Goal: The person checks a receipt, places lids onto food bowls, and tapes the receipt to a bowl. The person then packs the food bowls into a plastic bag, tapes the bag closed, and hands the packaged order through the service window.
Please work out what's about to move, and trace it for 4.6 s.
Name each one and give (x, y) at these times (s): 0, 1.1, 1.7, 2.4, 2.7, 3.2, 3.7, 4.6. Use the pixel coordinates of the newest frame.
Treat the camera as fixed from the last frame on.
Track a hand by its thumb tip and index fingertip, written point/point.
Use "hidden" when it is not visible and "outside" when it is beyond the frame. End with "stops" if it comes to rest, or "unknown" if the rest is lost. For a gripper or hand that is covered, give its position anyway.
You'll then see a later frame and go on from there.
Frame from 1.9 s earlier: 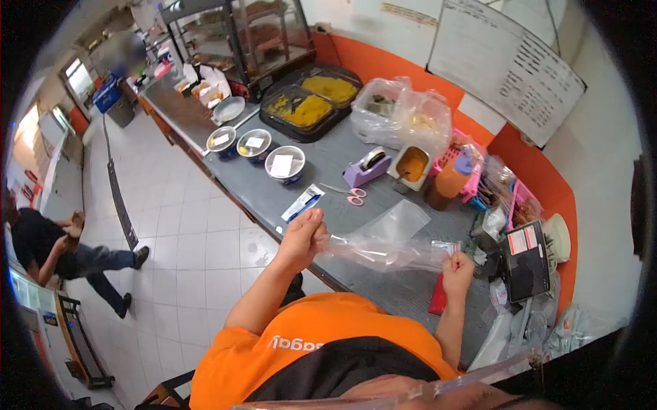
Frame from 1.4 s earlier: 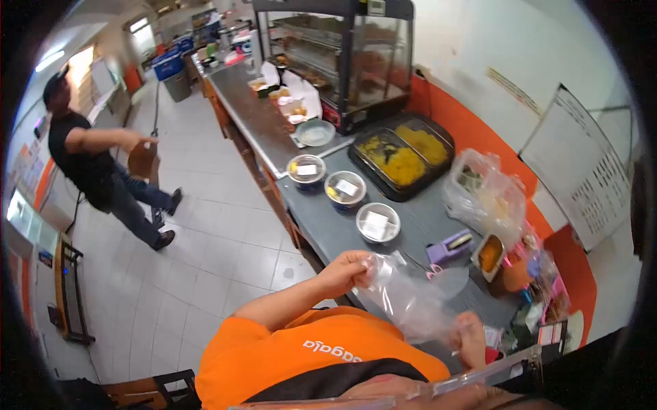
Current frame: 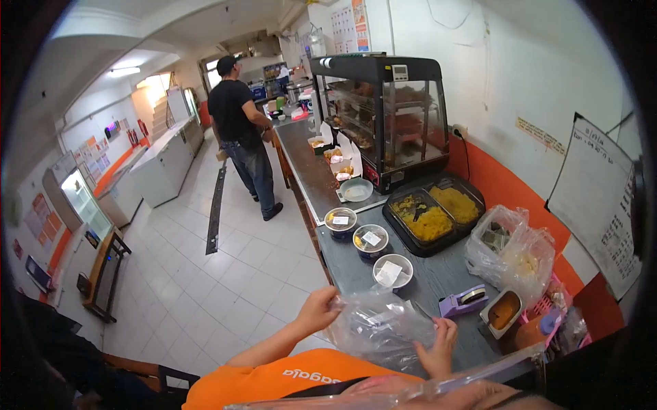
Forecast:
clear plastic carrier bag: (378, 328) (401, 366) (393, 370) (426, 379) (447, 392) stops
large lidded food bowl: (392, 273) (392, 273) (392, 273) (392, 273) (393, 271) (371, 229) (388, 261) (367, 224)
left hand: (339, 307)/(335, 300) (381, 334)/(375, 340) (380, 328)/(390, 331) (400, 315)/(399, 305) (378, 269)/(377, 268) (356, 237)/(355, 231) (368, 268)/(370, 259) (354, 230)/(354, 226)
right hand: (424, 342)/(433, 325) (467, 379)/(463, 372) outside/(417, 407) (422, 365)/(425, 358) (405, 290)/(411, 289) (385, 238)/(385, 237) (405, 273)/(407, 273) (384, 223)/(385, 224)

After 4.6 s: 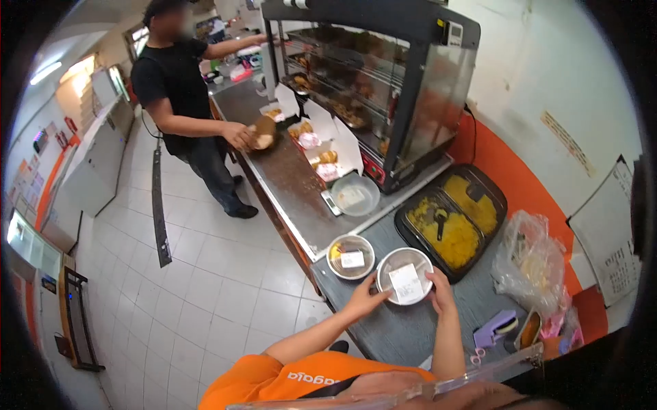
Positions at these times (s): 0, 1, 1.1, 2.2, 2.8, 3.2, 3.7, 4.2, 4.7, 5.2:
clear plastic carrier bag: (471, 393) (471, 393) (471, 393) (471, 393) (471, 393) (451, 387) (458, 388) (490, 403) (497, 402) (499, 398)
large lidded food bowl: (404, 277) (372, 262) (382, 272) (514, 400) (508, 393) stops
lidded food bowl with label: hidden (364, 290) (369, 300) hidden (485, 409) (474, 392) stops
lidded food bowl with label: (350, 257) (362, 298) (366, 307) hidden (474, 409) (463, 391) stops
left hand: (391, 292)/(379, 273) (344, 262)/(350, 261) (353, 271)/(359, 271) (500, 401)/(493, 379) (493, 393)/(483, 375) (478, 373)/(473, 365) (489, 384)/(491, 372) (499, 397)/(493, 393) (500, 379)/(497, 374) (429, 359)/(431, 353)
right hand: (428, 274)/(422, 266) (404, 268)/(386, 264) (416, 280)/(398, 275) (523, 408)/(511, 393) (519, 401)/(510, 390) (509, 373)/(503, 371) (503, 388)/(514, 376) (533, 403)/(531, 402) (544, 403)/(543, 396) outside

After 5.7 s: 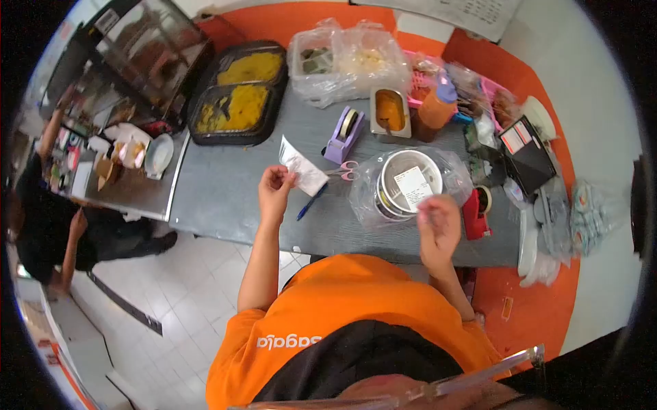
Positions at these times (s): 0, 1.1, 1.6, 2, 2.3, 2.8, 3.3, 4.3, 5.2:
clear plastic carrier bag: (406, 193) (404, 209) (413, 190) (413, 190) (413, 190) (413, 190) (413, 190) (413, 190) (402, 209)
long paper receipt: (303, 167) (436, 192) (426, 174) (419, 191) stops
small thin clear plastic piece: hidden hidden hidden (505, 113) (486, 134) (507, 140) (488, 138) (367, 232) hidden
left hand: (294, 175)/(288, 170) (416, 209)/(436, 188) (436, 202)/(439, 180) (436, 199)/(435, 183) (433, 204)/(432, 191) (420, 220)/(417, 211) (407, 239)/(414, 224) (383, 261)/(386, 255) (369, 212)/(364, 207)
right hand: (420, 216)/(430, 198) (471, 211)/(480, 187) (494, 135)/(498, 137) (510, 120)/(508, 125) (484, 132)/(489, 137) (516, 127)/(513, 125) (493, 133)/(494, 134) (392, 253)/(384, 244) (454, 196)/(460, 190)

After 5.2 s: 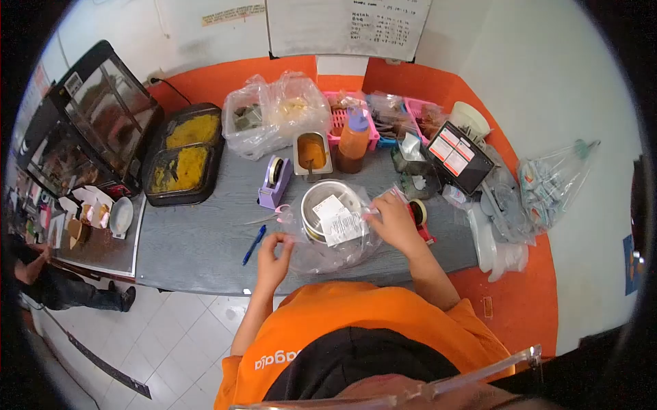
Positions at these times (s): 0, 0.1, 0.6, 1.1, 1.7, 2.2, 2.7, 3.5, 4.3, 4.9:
clear plastic carrier bag: (331, 238) (329, 231) (332, 223) (328, 226) (357, 239) (389, 240) (384, 235) (347, 248) (329, 242) (344, 251)
large lidded food bowl: (332, 210) (332, 210) (332, 210) (332, 210) (364, 227) (404, 228) (399, 224) (360, 241) (345, 238) (353, 233)
long paper receipt: (345, 227) (345, 227) (345, 227) (345, 227) (382, 212) (417, 216) (408, 206) hidden (347, 241) (348, 243)
small white tie: hidden hidden hidden hidden hidden hidden hidden hidden (422, 167) (352, 221)
left hand: (293, 244)/(288, 240) (283, 232)/(284, 231) (320, 214)/(319, 199) (336, 250)/(324, 207) (368, 227)/(360, 223) (411, 240)/(407, 230) (402, 229)/(399, 219) (358, 237)/(355, 221) (338, 226)/(333, 225) (347, 240)/(356, 232)
right hand: (369, 212)/(375, 206) (367, 195)/(368, 199) (346, 169)/(341, 176) (305, 248)/(301, 219) (367, 272)/(380, 253) (390, 237)/(372, 226) (397, 227)/(380, 219) (374, 209)/(369, 206) (419, 171)/(419, 171) (360, 226)/(357, 223)

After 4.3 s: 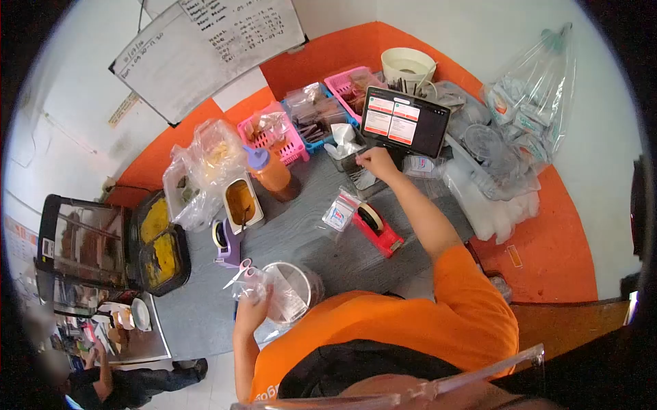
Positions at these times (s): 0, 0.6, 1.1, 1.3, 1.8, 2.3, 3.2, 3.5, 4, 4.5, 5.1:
clear plastic carrier bag: (279, 293) (288, 306) (278, 304) (276, 302) (278, 302) (279, 299) (281, 293) (281, 294) (280, 293) (292, 279) (333, 308)
small white tie: (358, 159) (272, 282) (271, 284) (271, 284) (270, 285) (266, 286) hidden hidden hidden hidden hidden
left hand: (268, 287)/(267, 285) (271, 305)/(273, 297) (266, 292)/(264, 287) (264, 291)/(263, 283) (262, 294)/(263, 283) (261, 292)/(257, 285) (261, 291)/(257, 284) (258, 289)/(253, 282) (258, 287)/(249, 281) (267, 279)/(261, 275) (382, 279)/(373, 265)
right hand: (357, 166)/(358, 164) (281, 285)/(279, 282) (274, 314)/(269, 308) (269, 309)/(263, 301) (271, 292)/(271, 281) (272, 289)/(271, 282) (393, 231)/(395, 228) (400, 246)/(399, 247) (395, 235)/(398, 219) (403, 252)/(413, 236) (467, 365)/(479, 367)

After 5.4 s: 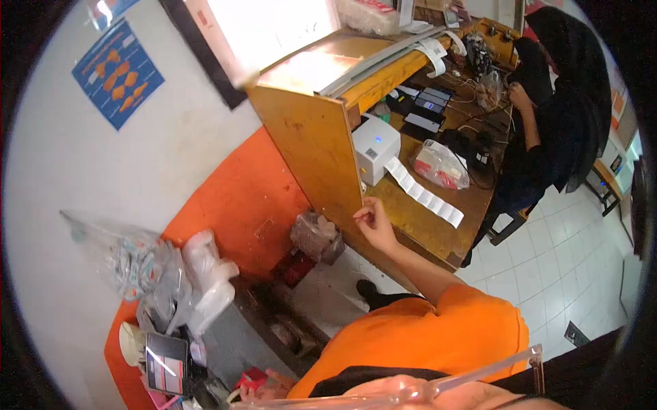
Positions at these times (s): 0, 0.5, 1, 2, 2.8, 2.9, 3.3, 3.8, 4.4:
left hand: (246, 354)/(235, 362) (273, 229)/(257, 232) (297, 98)/(287, 87) (299, 96)/(302, 96) (300, 104)/(302, 105) (300, 104)/(302, 105) (301, 107)/(302, 110) (297, 97)/(299, 97) (297, 99)/(297, 90)
right hand: (358, 221)/(363, 201) (363, 86)/(382, 63) (317, 77)/(310, 53) (329, 63)/(340, 51) (358, 53)/(365, 44) (360, 57)/(366, 49) (368, 62)/(370, 55) (354, 57)/(347, 44) (349, 60)/(336, 43)

